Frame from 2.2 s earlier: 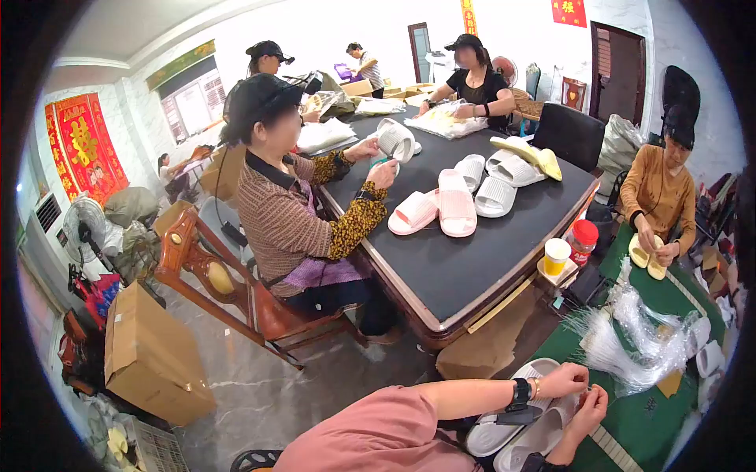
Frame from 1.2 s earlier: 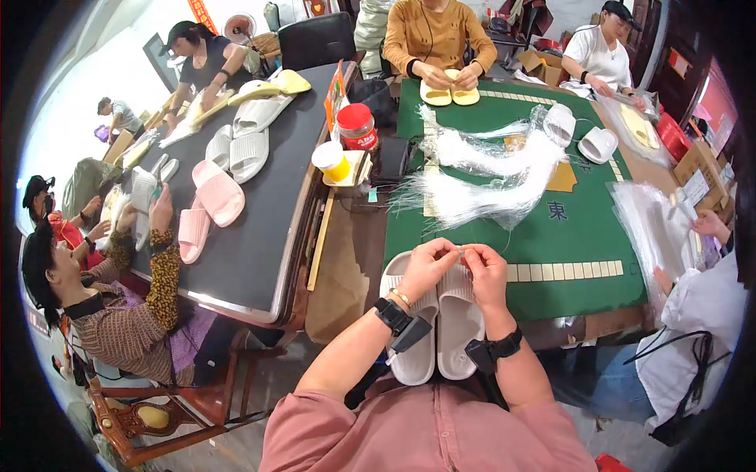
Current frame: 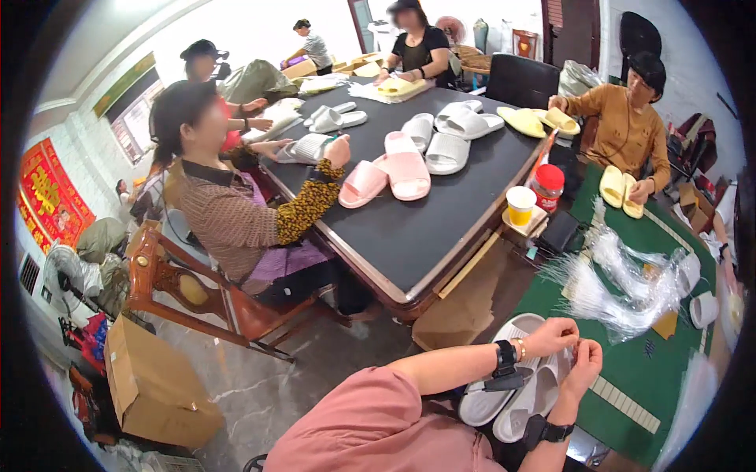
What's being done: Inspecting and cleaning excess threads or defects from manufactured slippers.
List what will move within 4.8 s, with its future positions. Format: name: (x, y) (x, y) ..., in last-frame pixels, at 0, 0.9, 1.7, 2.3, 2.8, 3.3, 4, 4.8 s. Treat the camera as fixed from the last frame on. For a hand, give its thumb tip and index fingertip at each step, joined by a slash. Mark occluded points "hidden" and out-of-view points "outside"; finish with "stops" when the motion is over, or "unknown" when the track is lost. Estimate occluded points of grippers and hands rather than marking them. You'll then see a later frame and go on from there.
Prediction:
white ribbed slipper: (499, 372) (499, 372) (583, 381) (654, 376) (654, 376) (654, 376) hidden hidden
white ribbed slipper: (532, 393) (541, 386) (635, 400) (659, 415) (652, 420) (652, 420) hidden hidden
pink slipper: (365, 182) (365, 182) (362, 180) (375, 177) (371, 181) (439, 378) (507, 359) (508, 358)
pink slipper: (406, 165) (406, 165) (406, 165) (424, 174) (419, 190) (517, 345) (549, 383) (544, 379)
left hand: (577, 339)/(572, 340) (574, 316)/(575, 301) (400, 189)/(355, 171) (391, 191)/(370, 176) (374, 199)/(355, 179) (430, 315)/(470, 292) (499, 352)/(507, 315) (522, 376)/(532, 366)
right hand: (585, 341)/(582, 344) (590, 344)/(593, 337) (658, 405)/(669, 396) (644, 413)/(653, 405) (622, 417)/(632, 410) (556, 382)/(576, 359) (557, 393)/(576, 379) (560, 386)/(570, 376)

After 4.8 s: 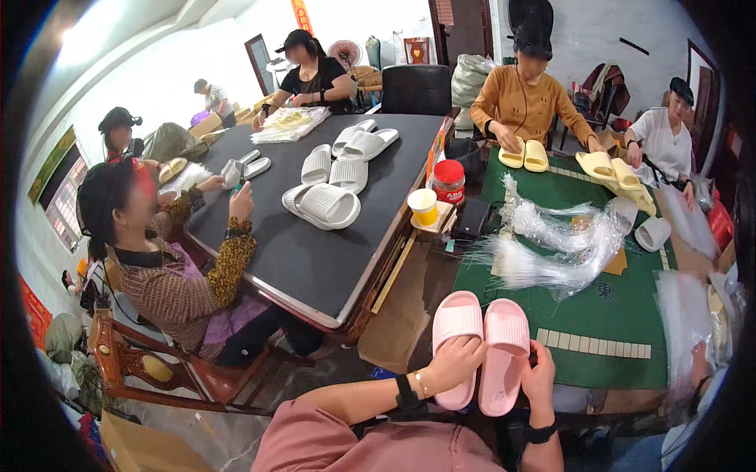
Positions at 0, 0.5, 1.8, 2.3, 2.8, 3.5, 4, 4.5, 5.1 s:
thin clear plastic tie: hidden hidden hidden hidden (533, 357) (541, 355) (539, 358) (537, 362) (497, 393)
left hand: (479, 360)/(485, 347) (470, 366)/(478, 363) (466, 362)/(473, 350) (467, 362)/(474, 349) (482, 354)/(487, 337) (513, 318)/(521, 308) (529, 308)/(519, 295) (506, 374)/(515, 364) (461, 382)/(469, 375)
right hand: (524, 356)/(531, 343) (521, 359)/(526, 344) (475, 381)/(479, 377) (547, 325)/(550, 316) (537, 361)/(539, 363) (538, 370)/(540, 370) (603, 361)/(601, 364) (532, 383)/(535, 380) (504, 406)/(506, 405)

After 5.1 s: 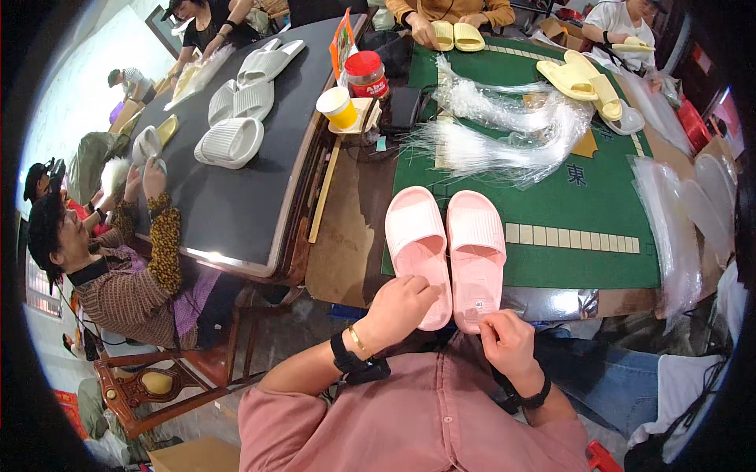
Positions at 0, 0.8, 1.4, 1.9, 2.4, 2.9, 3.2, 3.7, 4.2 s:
thin clear plastic tie: (472, 309) (451, 275) (432, 242) (404, 200) (447, 185) (460, 187) (467, 200) stops
left hand: (428, 303)/(435, 293) (429, 288)/(428, 274) (388, 224)/(384, 221) (400, 197)/(395, 202) (436, 187)/(440, 181) (453, 195)/(451, 195) (451, 200)/(450, 202) (452, 203)/(447, 195) (454, 209)/(453, 202)
right hand: (485, 324)/(487, 323) (475, 284)/(478, 283) (476, 273)/(474, 254) (469, 267)/(473, 256) (469, 268)/(471, 258) (469, 267)/(467, 254) (487, 212)/(487, 201) (472, 199)/(471, 199) (467, 204)/(466, 204)

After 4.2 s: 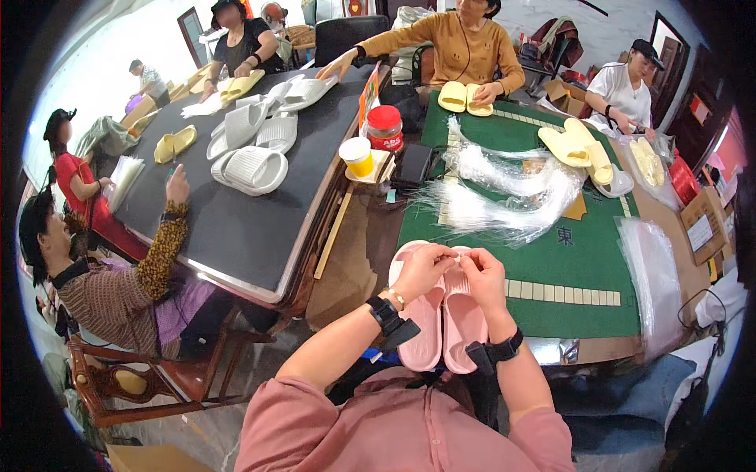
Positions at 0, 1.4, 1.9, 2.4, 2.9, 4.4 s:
pink slipper: (417, 308) (417, 308) (417, 308) (417, 308) (417, 308) (458, 301)
pink slipper: (464, 310) (464, 310) (464, 310) (464, 310) (464, 310) (542, 284)
left hand: (452, 262)/(452, 256) (452, 265)/(451, 259) (454, 263)/(452, 255) (454, 264)/(457, 247) (457, 263)/(460, 247) (267, 183)/(268, 192)
right hand: (465, 259)/(463, 258) (465, 262)/(461, 258) (466, 261)/(463, 259) (467, 257)/(468, 262) (466, 256)/(468, 262) (571, 279)/(573, 262)

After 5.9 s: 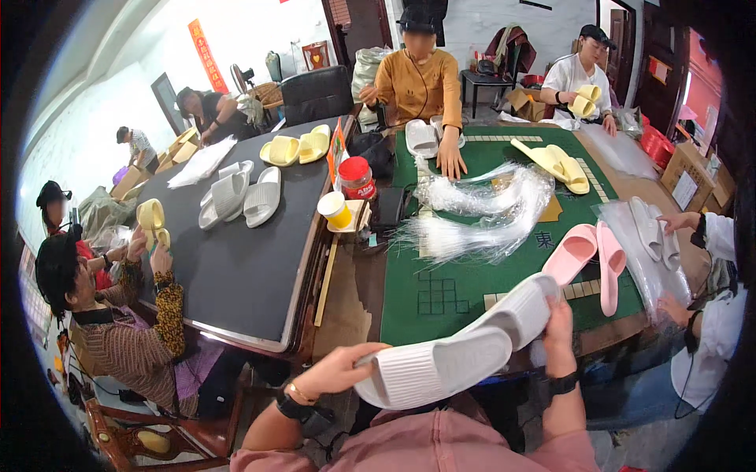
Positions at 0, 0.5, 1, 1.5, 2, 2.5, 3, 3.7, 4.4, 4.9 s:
white ribbed slipper: (432, 369) (416, 332) (405, 341) stops
white ribbed slipper: (516, 316) (481, 329) (454, 340) stops
thin clear plastic tie: hidden hidden hidden (484, 257) (468, 297) (448, 345) (434, 341) (425, 384) (430, 348) (425, 355)
left hand: (374, 366)/(386, 350) (402, 291)/(386, 262) (398, 341)/(382, 308) (394, 346)/(388, 320) (433, 365)/(438, 345) (436, 350)/(436, 342) (407, 302)/(413, 306) (402, 407)/(395, 412) (412, 368)/(407, 382) (403, 340)/(401, 354)
right hand: (547, 296)/(540, 291) (494, 297)/(504, 275) (482, 302)/(488, 282) (482, 269)/(482, 266) (474, 299)/(476, 298) (459, 365)/(460, 362) (458, 365)/(456, 361) (460, 379)/(459, 374) (459, 350)/(456, 340) (448, 372)/(448, 363)

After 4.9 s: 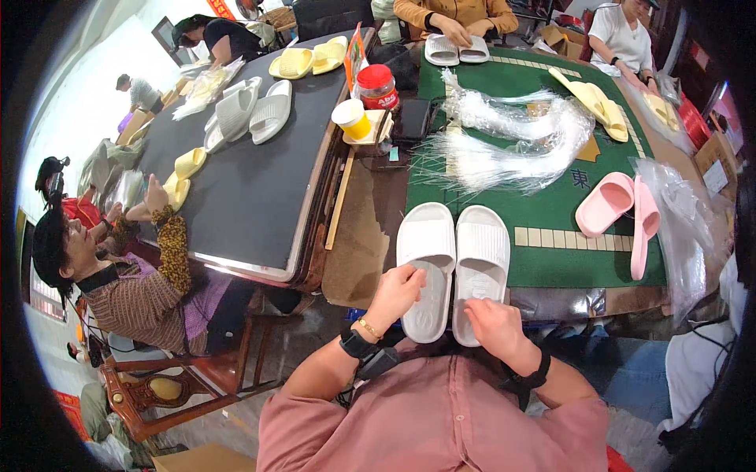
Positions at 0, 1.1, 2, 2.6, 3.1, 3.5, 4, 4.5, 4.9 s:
thin clear plastic tie: (446, 289) (455, 227) (472, 204) (470, 210) (460, 221) (461, 223) stops
left hand: (423, 270)/(420, 285) (395, 208)/(392, 223) (451, 204)/(450, 204) (460, 218)/(459, 217) outside outside outside outside outside/(422, 450)
right hand: (469, 311)/(471, 302) (513, 244)/(515, 232) (496, 197)/(498, 204) (479, 207)/(481, 213) (471, 218)/(468, 220) stops

